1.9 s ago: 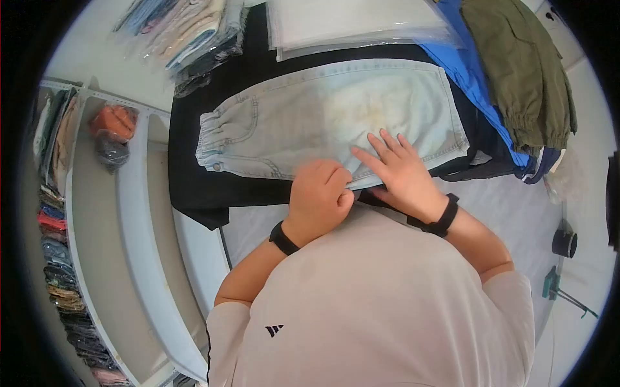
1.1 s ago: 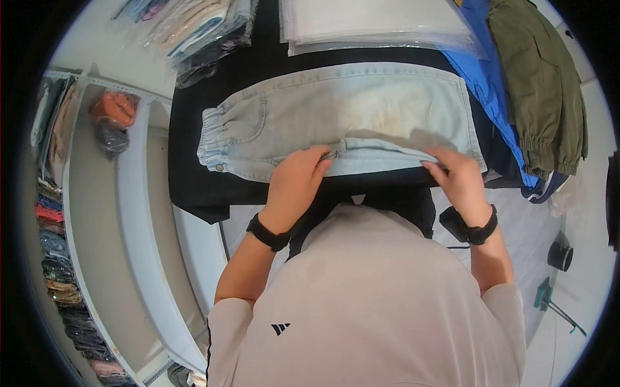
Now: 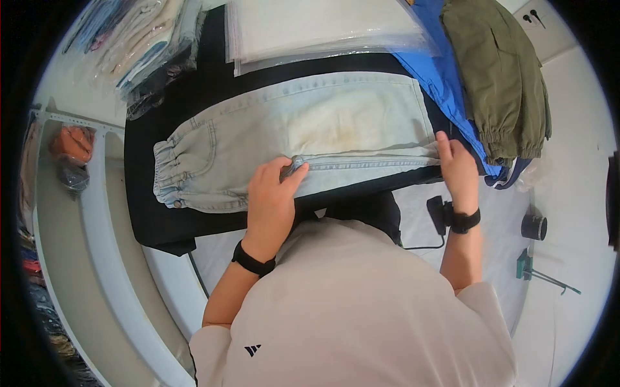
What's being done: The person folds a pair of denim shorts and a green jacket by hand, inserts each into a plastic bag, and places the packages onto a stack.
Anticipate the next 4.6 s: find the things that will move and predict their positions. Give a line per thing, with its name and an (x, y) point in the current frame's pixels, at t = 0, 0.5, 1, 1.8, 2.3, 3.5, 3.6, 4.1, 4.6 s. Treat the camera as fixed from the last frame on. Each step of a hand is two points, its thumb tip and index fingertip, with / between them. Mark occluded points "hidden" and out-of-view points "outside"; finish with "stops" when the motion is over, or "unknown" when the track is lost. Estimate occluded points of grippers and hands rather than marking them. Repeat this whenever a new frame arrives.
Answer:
light blue denim shorts: (295, 135) (287, 141) (298, 138) (296, 143) (252, 149) (242, 157) stops
left hand: (286, 185)/(304, 167) (291, 183)/(292, 160) (308, 185)/(299, 176) (306, 185)/(298, 174) (299, 184)/(291, 175) (186, 211)/(177, 197) (171, 219)/(154, 211) (163, 185)/(170, 173) (163, 184)/(171, 170)
right hand: (437, 135)/(444, 151) (418, 173)/(422, 148) (433, 180)/(439, 174) (433, 149)/(420, 136) (292, 173)/(289, 127) (321, 214)/(304, 182) (301, 214)/(282, 178) (300, 206)/(276, 180) (290, 202)/(275, 181)

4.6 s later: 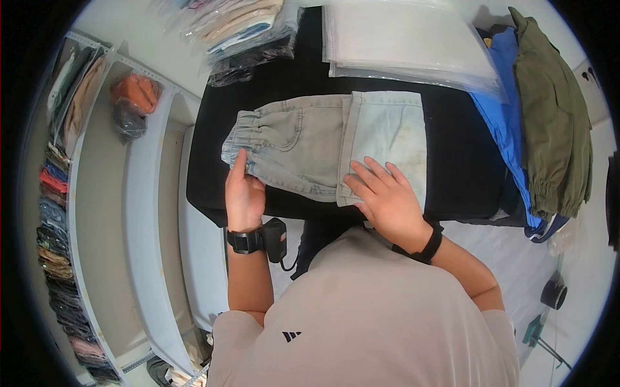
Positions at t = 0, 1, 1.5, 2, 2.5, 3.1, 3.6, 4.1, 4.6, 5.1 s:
light blue denim shorts: (327, 149) (326, 149) (326, 149) (324, 149) (328, 146) (384, 142) (381, 149) (384, 152) (488, 165) (487, 164)
left hand: (242, 151)/(251, 142) (243, 153)/(250, 142) (243, 154)/(249, 143) (243, 153)/(250, 141) (252, 154)/(246, 137) (361, 207)/(382, 173) (350, 208)/(376, 209) (325, 69)/(331, 56) (349, 60)/(352, 59) (345, 51)/(346, 53)
right hand: (360, 202)/(353, 179) (358, 101)/(348, 91) (353, 103)/(344, 98) (350, 100)/(342, 95) (376, 210)/(366, 175) (392, 221)/(390, 197) (424, 141)/(409, 150) (422, 152)/(403, 139) (508, 190)/(503, 173) (508, 191)/(504, 173)

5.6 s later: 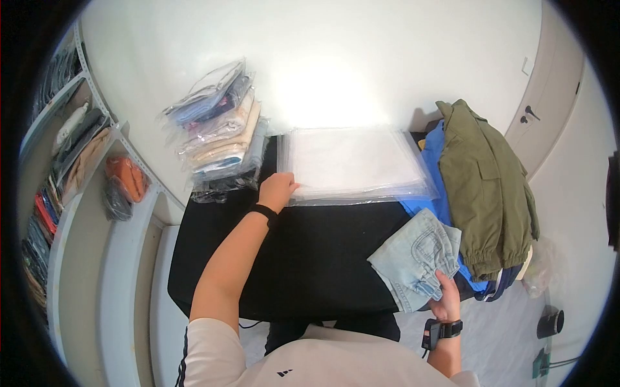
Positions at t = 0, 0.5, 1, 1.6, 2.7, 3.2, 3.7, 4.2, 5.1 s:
light blue denim shorts: (417, 257) (464, 260) (471, 265) (466, 267) (391, 255) (383, 250) (378, 244) (346, 217) (336, 185)
clear plastic bag: (351, 164) (345, 203) (356, 214) (352, 220) (341, 215) (338, 216) (333, 215) (335, 207) (348, 216)
left hand: (297, 186)/(290, 187) (377, 244)/(375, 227) (341, 282)/(339, 255) (340, 277)/(342, 251) (331, 271)/(346, 240) (337, 275)/(348, 249) (379, 300)/(377, 272) (379, 298)/(369, 266) (369, 307)/(365, 285)
right hand: (439, 272)/(436, 258) (485, 285)/(481, 276) (495, 287)/(491, 275) (492, 292)/(486, 281) (413, 266)/(404, 261) (400, 263)/(390, 257) (397, 259)/(384, 253) (360, 227)/(350, 223) (338, 189)/(330, 188)

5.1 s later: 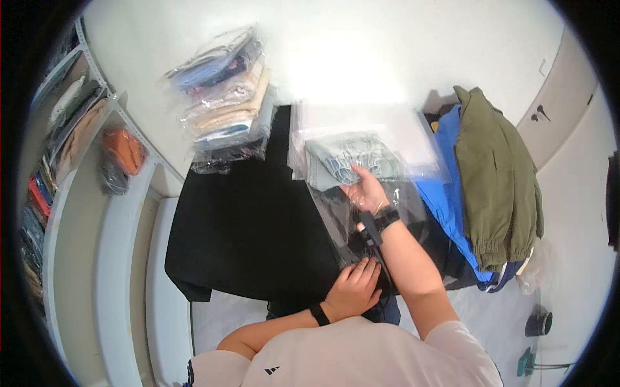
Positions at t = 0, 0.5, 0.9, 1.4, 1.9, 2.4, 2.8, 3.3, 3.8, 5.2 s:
light blue denim shorts: (351, 160) (353, 152) (357, 155) (357, 155) (361, 177) (353, 217) (352, 223) (353, 225) (347, 224) (346, 225)
clear plastic bag: (360, 193) (363, 184) (366, 191) (369, 198) (363, 217) (348, 256) (348, 260) (354, 229) (347, 226) (343, 225)
left hand: (379, 291)/(377, 267) (379, 293)/(377, 269) (378, 293)/(377, 272) (295, 184)/(299, 202) (291, 192)/(293, 198) (281, 262)/(289, 230) (286, 274)/(295, 265) (285, 229)/(290, 250) (285, 228)/(287, 245) (336, 247)/(339, 215)
right hand: (352, 164)/(343, 162) (355, 162)/(350, 168) (354, 176)/(346, 175) (435, 181)/(432, 180) (433, 203)/(428, 205) (415, 266)/(415, 244) (409, 269)/(405, 263) (423, 236)/(411, 251) (395, 242)/(403, 221) (353, 242)/(352, 220)

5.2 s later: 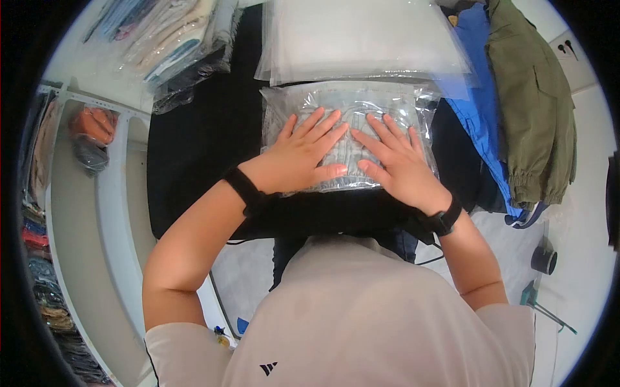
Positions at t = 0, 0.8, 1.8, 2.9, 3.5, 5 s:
light blue denim shorts: (351, 137) (351, 137) (352, 135) (331, 124) (340, 158) outside
clear plastic bag: (349, 137) (349, 137) (349, 136) (324, 124) (337, 160) outside
right hand: (362, 165)/(359, 133) (384, 158)/(371, 125) (445, 183)/(417, 163) (408, 147)/(417, 156) (417, 159)/(417, 167) (502, 54)/(471, 42)

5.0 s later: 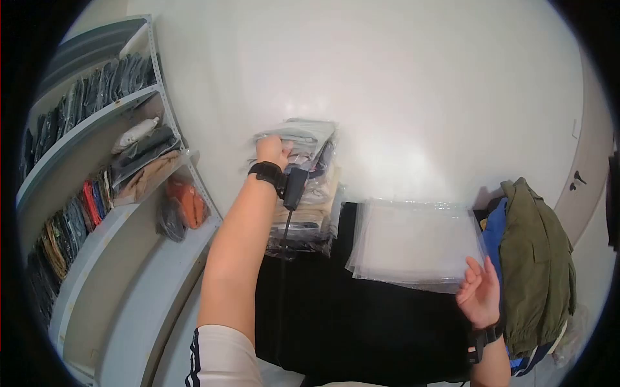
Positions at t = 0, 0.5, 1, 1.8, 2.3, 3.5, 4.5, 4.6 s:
olive green jacket: (538, 266) (538, 266) (538, 266) (570, 246) (454, 347) (478, 316) (427, 288) (439, 297)
left hand: (288, 143)/(281, 140) (251, 144)/(230, 130) (334, 272)/(330, 257) (342, 298)/(345, 283) (399, 334)/(412, 340) (409, 325)/(414, 272) (334, 192)/(325, 159) (378, 202)/(366, 174)
right hand: (488, 258)/(468, 259) (494, 270)/(480, 267) (531, 253)/(533, 247) unknown

